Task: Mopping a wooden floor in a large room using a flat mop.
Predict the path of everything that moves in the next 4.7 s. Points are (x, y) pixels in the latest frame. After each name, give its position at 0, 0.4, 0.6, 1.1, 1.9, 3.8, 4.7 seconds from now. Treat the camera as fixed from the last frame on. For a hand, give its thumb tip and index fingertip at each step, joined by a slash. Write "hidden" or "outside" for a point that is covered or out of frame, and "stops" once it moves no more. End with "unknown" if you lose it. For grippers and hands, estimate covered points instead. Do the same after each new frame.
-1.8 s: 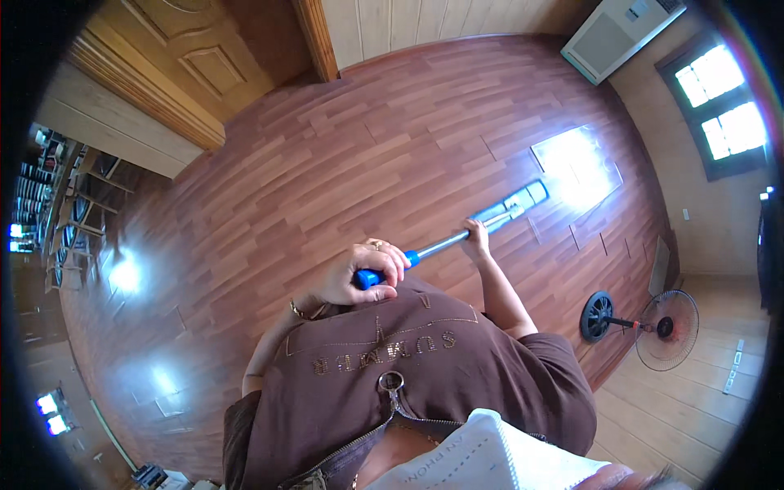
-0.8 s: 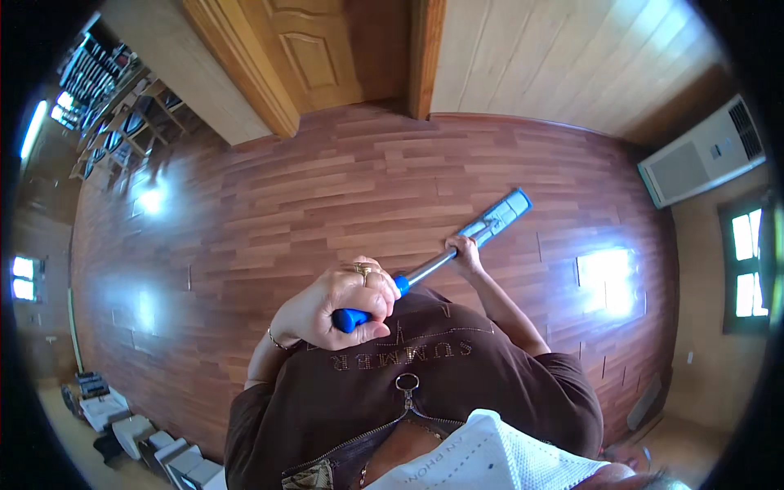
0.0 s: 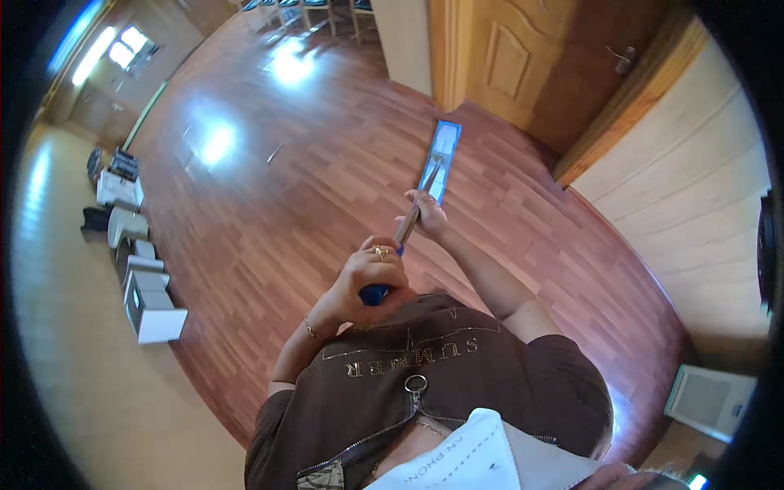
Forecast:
flat mop with blue head and metal handle: (437, 163) (393, 168) (378, 187) (370, 214) (317, 241) (425, 214) (359, 159)
left hand: (412, 298)/(400, 293) (426, 292)/(413, 287) (474, 317)/(459, 304) (527, 305)/(536, 286) (422, 244)/(417, 241) (500, 319)/(496, 308) (460, 199)/(456, 194)
right hand: (411, 200)/(406, 199) (385, 245)/(384, 225) (432, 274)/(416, 237) (532, 329)/(534, 308) (500, 338)/(507, 301) (462, 467)/(479, 447) (467, 269)/(482, 241)

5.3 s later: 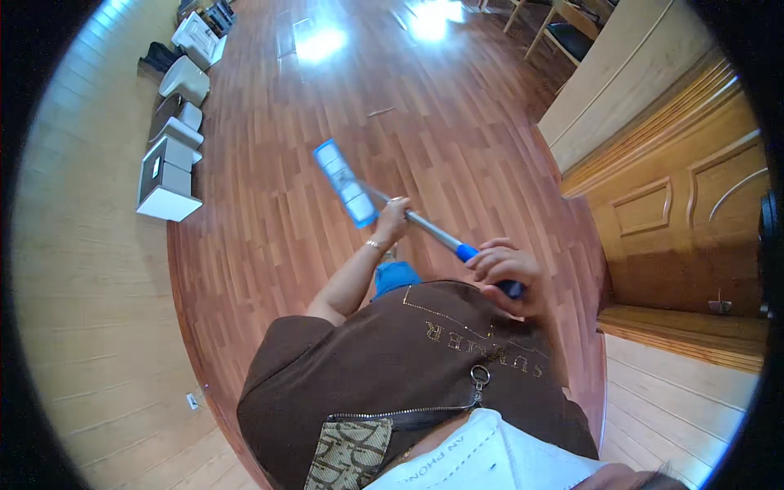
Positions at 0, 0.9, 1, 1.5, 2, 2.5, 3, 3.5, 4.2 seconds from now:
flat mop with blue head and metal handle: (345, 183) (368, 158) (396, 147) (493, 185) (492, 161) (425, 110) (328, 117) (292, 165) (435, 174)
left hand: (418, 214)/(409, 213) (441, 225)/(441, 222) (459, 234)/(460, 231) (504, 324)/(504, 314) (518, 282)/(519, 277) (473, 195)/(474, 191) (388, 184)/(383, 182) (365, 216)/(356, 217) (464, 277)/(455, 266)
right hand: (481, 294)/(490, 285) (521, 296)/(527, 287) (522, 328)/(534, 316) (480, 441)/(492, 432) (503, 378)/(525, 371) (477, 250)/(479, 240) (410, 223)/(411, 224) (407, 264)/(409, 265) (421, 391)/(432, 390)

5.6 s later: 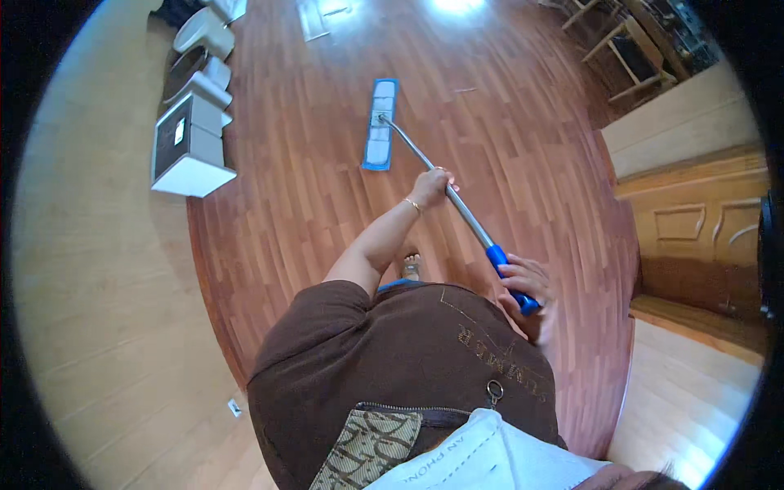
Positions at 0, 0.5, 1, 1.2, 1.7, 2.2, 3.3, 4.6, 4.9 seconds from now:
flat mop with blue head and metal handle: (381, 122) (297, 161) (331, 196) (375, 202) (495, 241) (514, 220) (567, 379) (541, 327) (517, 262)
left hand: (457, 191)/(449, 189) (383, 191)/(375, 194) (417, 207)/(405, 209) (449, 214)/(435, 214) (444, 238)/(437, 214) (285, 323)/(281, 283) (518, 319)/(523, 314) (404, 283)/(400, 265) (313, 342)/(311, 319)
right hand: (497, 295)/(508, 281) (450, 278)/(453, 270) (492, 308)/(497, 296) (499, 365)/(508, 344) (408, 343)/(416, 317) (398, 226)/(405, 221) (511, 329)/(515, 330) (461, 275)/(470, 276) (417, 239)/(425, 238)

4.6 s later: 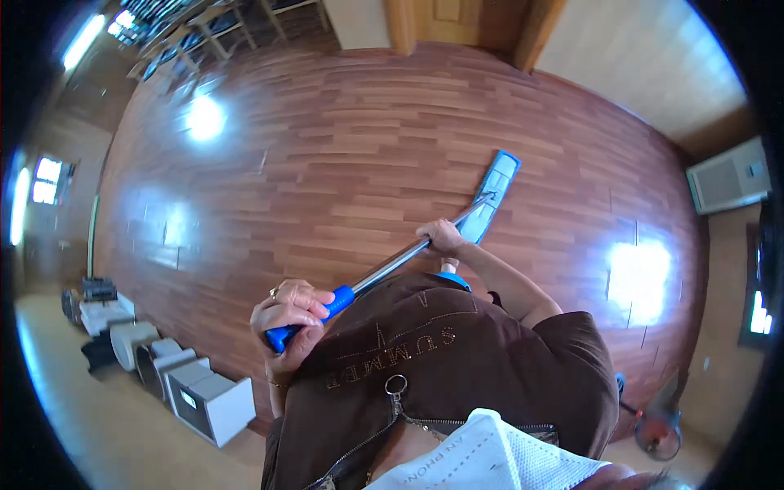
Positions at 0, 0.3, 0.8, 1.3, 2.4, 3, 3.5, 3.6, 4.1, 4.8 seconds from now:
flat mop with blue head and metal handle: (488, 198) (405, 202) (330, 270) (394, 246) (574, 374) (537, 419) (545, 344) (536, 324) (424, 287) (467, 333)
left hand: (328, 328)/(317, 322) (326, 418)/(314, 407) (418, 476)/(387, 465) (341, 483)/(318, 462) (477, 335)/(482, 321) (479, 352)/(478, 345) (368, 367)/(370, 353) (350, 377)/(348, 362) (248, 416)/(251, 404) (272, 427)/(283, 421)
right hand: (423, 249)/(427, 241) (369, 274)/(373, 267) (357, 325)/(351, 323) (369, 307)/(369, 302) (512, 318)/(515, 318) (498, 347)/(501, 346) (470, 298)/(474, 296) (457, 287)/(463, 287) (359, 284)/(363, 277) (388, 298)/(394, 296)

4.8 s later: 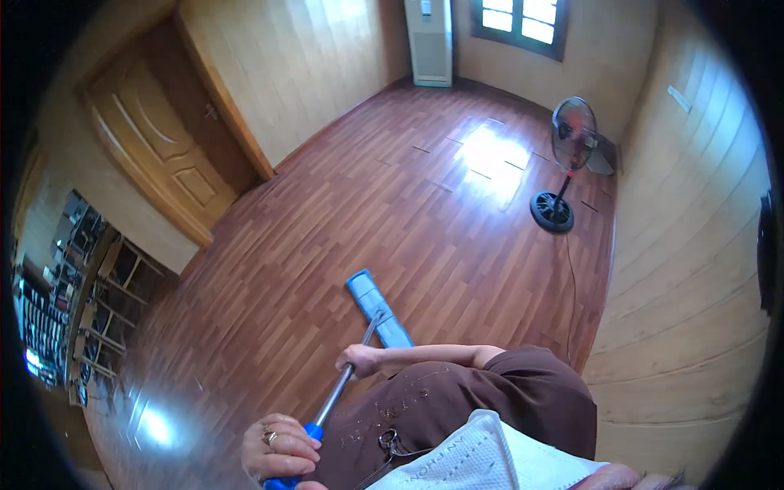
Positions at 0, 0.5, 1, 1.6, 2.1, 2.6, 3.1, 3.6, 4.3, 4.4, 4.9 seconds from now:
flat mop with blue head and metal handle: (379, 314) (519, 293) (558, 360) (488, 328) (395, 357) (384, 380) (349, 432) outside outside outside (351, 437)
left hand: (313, 478)/(316, 467) (449, 398)/(442, 378) (484, 366)/(479, 353) (464, 474)/(440, 450) (486, 390)/(463, 375) (462, 349)/(457, 346) (440, 367)/(436, 370) (404, 434)/(408, 443) (422, 479)/(425, 484) (415, 468)/(415, 472) (419, 386)/(413, 388)
right hand: (349, 378)/(350, 373) (463, 321)/(465, 320) (498, 349)/(504, 349) (437, 359)/(435, 353) (441, 362)/(406, 333) (617, 403)/(603, 368) (630, 345)/(599, 337) (519, 398)/(481, 396) (439, 467)/(431, 479) (456, 450)/(444, 461) (597, 382)/(568, 373)

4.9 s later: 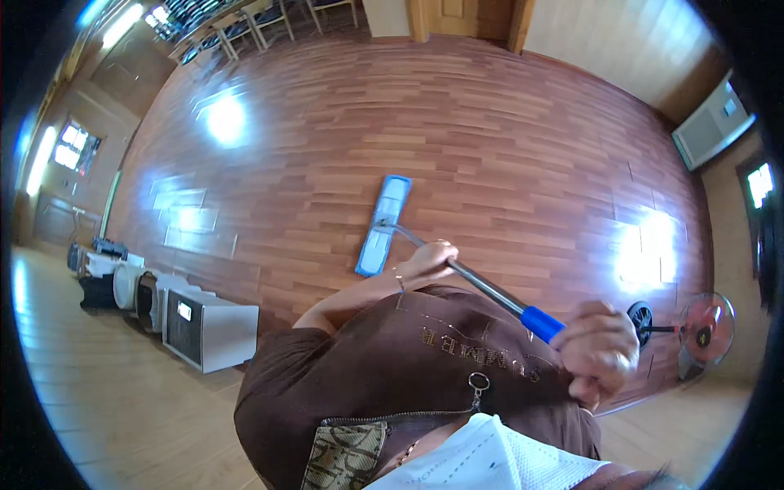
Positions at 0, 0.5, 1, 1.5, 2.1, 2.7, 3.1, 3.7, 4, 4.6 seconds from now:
flat mop with blue head and metal handle: (383, 225) (478, 219) (402, 175) (312, 201) (269, 275) (312, 213) (409, 171) (419, 165) (372, 147) (287, 190)
left hand: (453, 268)/(448, 264) (525, 300)/(526, 300) (482, 222)/(472, 221) (397, 215)/(387, 220) (353, 264)/(344, 269) (414, 247)/(404, 247) (482, 266)/(478, 258) (496, 254)/(495, 253) (461, 209)/(458, 208) (359, 196)/(355, 198)
right hand: (563, 403)/(567, 365) (580, 446)/(575, 437) (533, 298)/(536, 290) (450, 263)/(446, 255) (412, 256)/(400, 253) (504, 297)/(487, 273) (481, 406)/(485, 373) (502, 369)/(522, 355) (505, 271)/(512, 255) (422, 180)/(401, 172)

